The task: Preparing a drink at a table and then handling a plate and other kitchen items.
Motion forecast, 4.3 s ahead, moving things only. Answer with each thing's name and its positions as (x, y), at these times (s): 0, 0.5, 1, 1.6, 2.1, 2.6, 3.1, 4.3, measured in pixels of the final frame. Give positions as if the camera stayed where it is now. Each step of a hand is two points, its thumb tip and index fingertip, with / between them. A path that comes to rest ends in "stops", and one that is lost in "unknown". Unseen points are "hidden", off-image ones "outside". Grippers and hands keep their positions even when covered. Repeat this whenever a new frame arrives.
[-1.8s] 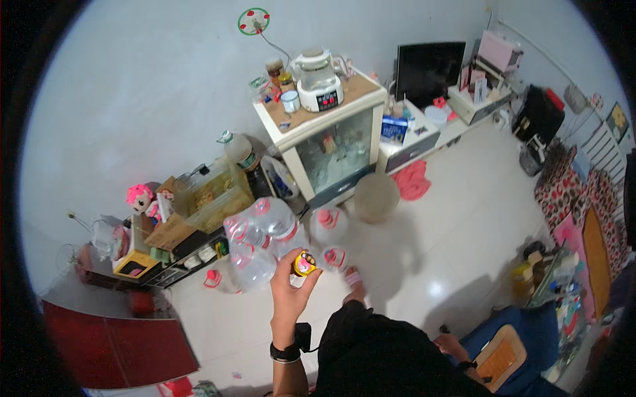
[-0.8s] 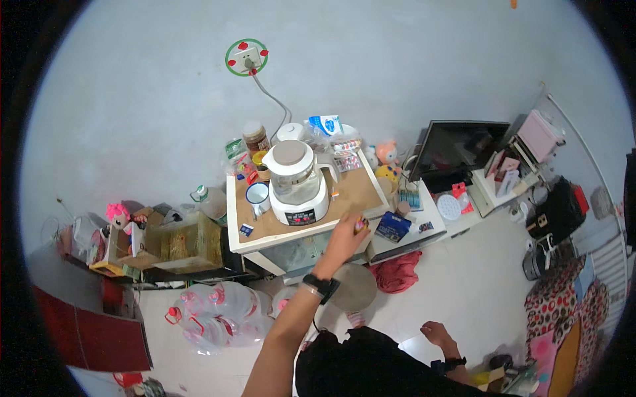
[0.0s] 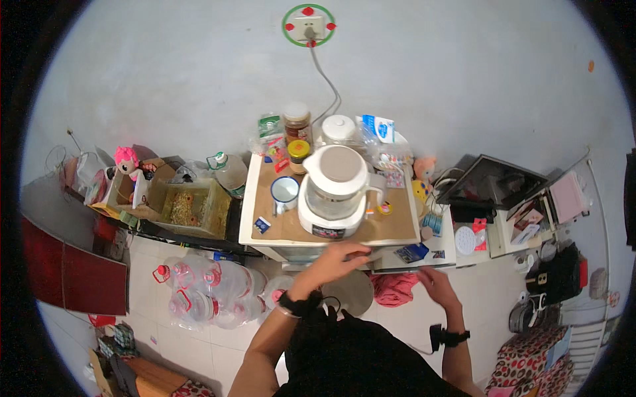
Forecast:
white enamel mug with blue rim: (284, 192) (290, 194) (278, 191) (283, 191) (277, 192) (277, 196) (281, 196) (293, 201)
glass kettle with white lid: (336, 181) (344, 183) (342, 182) (336, 172) (318, 176) (307, 176) (305, 172) (341, 180)
left hand: (362, 257)/(364, 244) (293, 215)/(293, 217) (271, 214)/(275, 226) (275, 213)/(277, 228) (272, 211)/(274, 223) (271, 215)/(272, 226) (273, 214)/(275, 226) (283, 215)/(287, 227)
right hand: (420, 277)/(421, 269) (383, 169)/(377, 179) (378, 165)/(374, 178) (374, 149)/(382, 165) (351, 141)/(365, 152) (340, 142)/(358, 152) (342, 137)/(357, 149) (403, 160)/(395, 178)

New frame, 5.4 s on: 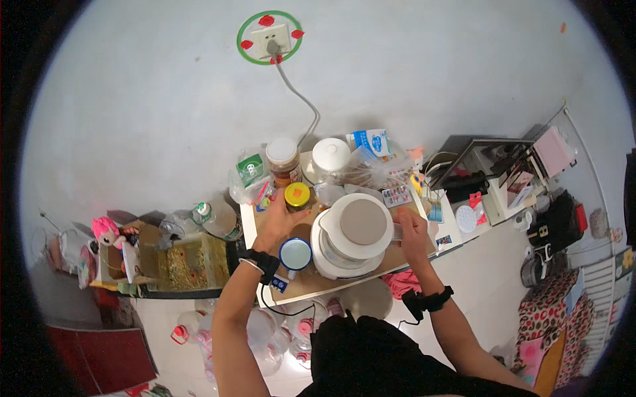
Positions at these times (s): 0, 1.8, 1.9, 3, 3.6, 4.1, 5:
glass jar of dark syrup: (296, 201) (342, 336) (342, 337) (306, 320) (273, 277) (272, 263) (268, 255)
yellow jar lid: (297, 195) (357, 331) (356, 331) (391, 261) stops
left hand: (308, 213)/(296, 191) (354, 344)/(344, 316) (354, 345)/(345, 316) (323, 332)/(301, 299) (285, 289)/(266, 266) (280, 277)/(266, 251) (277, 264)/(266, 240)
right hand: (400, 211)/(393, 223) (354, 346)/(353, 317) (354, 346)/(353, 316) (385, 269)/(396, 247) (383, 267)/(401, 239) (383, 267)/(400, 240) (385, 267)/(397, 247)

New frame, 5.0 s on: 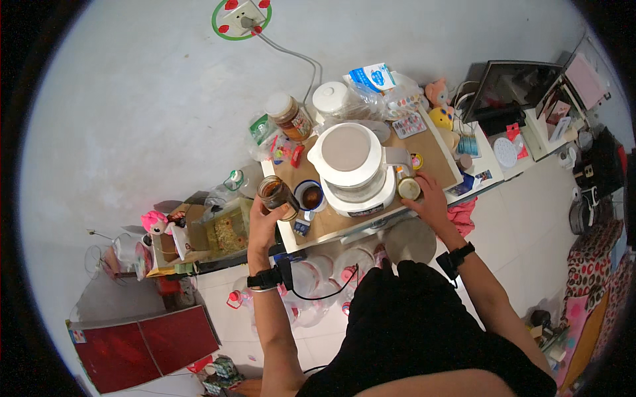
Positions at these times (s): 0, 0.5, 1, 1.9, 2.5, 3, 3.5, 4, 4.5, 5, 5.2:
glass jar of dark syrup: (278, 198) (300, 229) (324, 370) (339, 277) (313, 252) (266, 161) (306, 150) stops
yellow jar lid: (409, 189) (386, 229) (408, 241) (353, 276) (315, 244) (262, 150) (304, 142) stops
blue and white carton: (372, 77) (372, 77) (372, 77) (372, 77) (372, 77) (372, 77) (365, 78) (383, 79) (397, 67) (416, 87) (433, 97)
left hand: (288, 206)/(278, 186) (313, 252)/(305, 211) (332, 387)/(356, 337) (360, 295)/(347, 253) (339, 263)/(325, 223) (287, 171)/(277, 143) (323, 162)/(315, 136) (302, 168)/(286, 142) (253, 223)/(237, 210) (256, 240)/(239, 227) (255, 254)/(237, 241)
right hand: (407, 201)/(417, 179) (394, 252)/(393, 209) (416, 266)/(411, 217) (380, 293)/(357, 246) (330, 260)/(341, 226) (387, 89)/(387, 86) (377, 84)/(362, 66) (393, 85)/(382, 72) (420, 77)/(416, 57) (443, 103)/(444, 76) (456, 114)/(459, 85)

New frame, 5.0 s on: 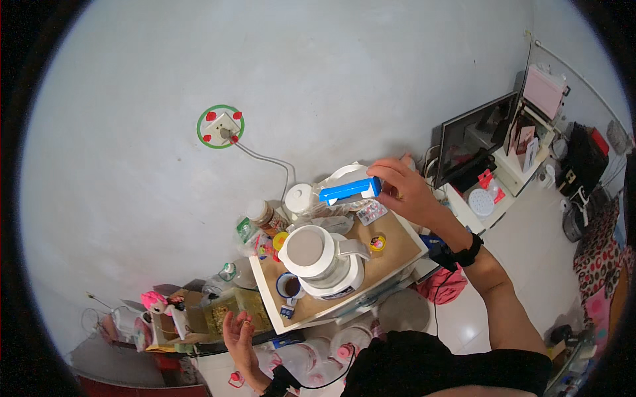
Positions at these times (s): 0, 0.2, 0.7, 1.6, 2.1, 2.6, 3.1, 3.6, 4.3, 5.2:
white enamel mug with blue rim: (289, 286) (289, 286) (289, 286) (289, 286) (289, 286) (289, 286) (289, 286) (288, 286) (265, 307) (352, 368)
blue and white carton: (349, 191) (359, 199) (394, 202) (381, 170) (349, 176) (353, 186) stops
left hand: (246, 323)/(231, 312) (245, 334)/(230, 323) (248, 349)/(232, 340) (252, 346)/(237, 338) (248, 361)/(240, 353) (269, 332)/(258, 325) (292, 310)/(280, 305) (296, 299)/(304, 303) (259, 332)/(271, 343) outside
right hand: (377, 196)/(373, 174) (388, 204)/(383, 179) (408, 215)/(417, 185) (396, 188)/(400, 164) (363, 178)/(359, 165) (394, 230)/(398, 220) (392, 240)/(394, 230) stops

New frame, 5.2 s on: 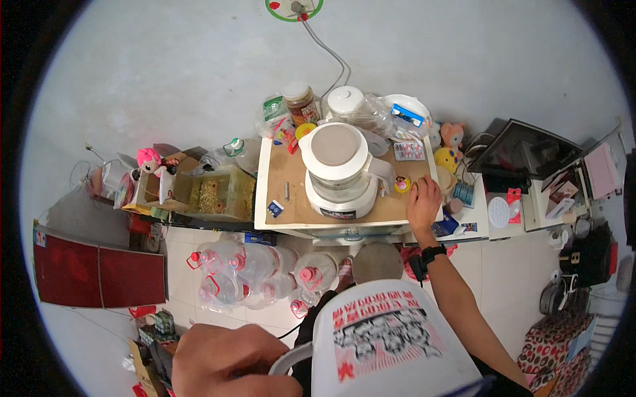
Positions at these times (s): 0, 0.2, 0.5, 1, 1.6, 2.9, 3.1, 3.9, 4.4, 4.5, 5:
white enamel mug with blue rim: (390, 345) (408, 355) (410, 368) (414, 380) (414, 369) (340, 271) (335, 272) (277, 298) (312, 352) (321, 359) (332, 383)
left hand: outside/(296, 382) outside outside outside outside (264, 297)/(277, 301) (264, 296)/(276, 302) (263, 327)/(264, 310) outside/(253, 385) outside/(247, 386) outside

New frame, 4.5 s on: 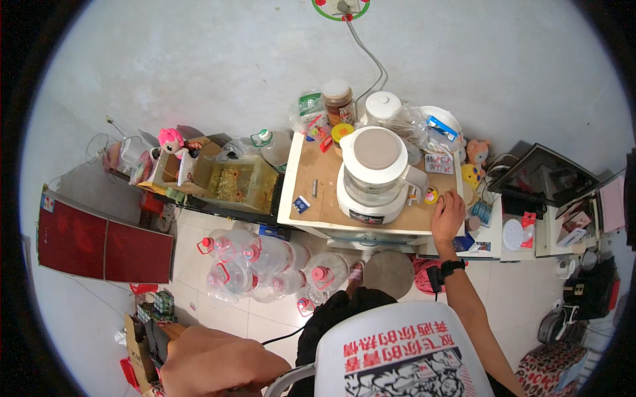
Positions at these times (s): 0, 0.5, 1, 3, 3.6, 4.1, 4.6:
white enamel mug with blue rim: (397, 357) (404, 375) (407, 370) (305, 174) (301, 171) (303, 174) (315, 245)
left hand: outside/(285, 388) outside outside (300, 188)/(305, 198) (294, 188)/(299, 202) (280, 198)/(281, 213) (249, 267)/(245, 257)

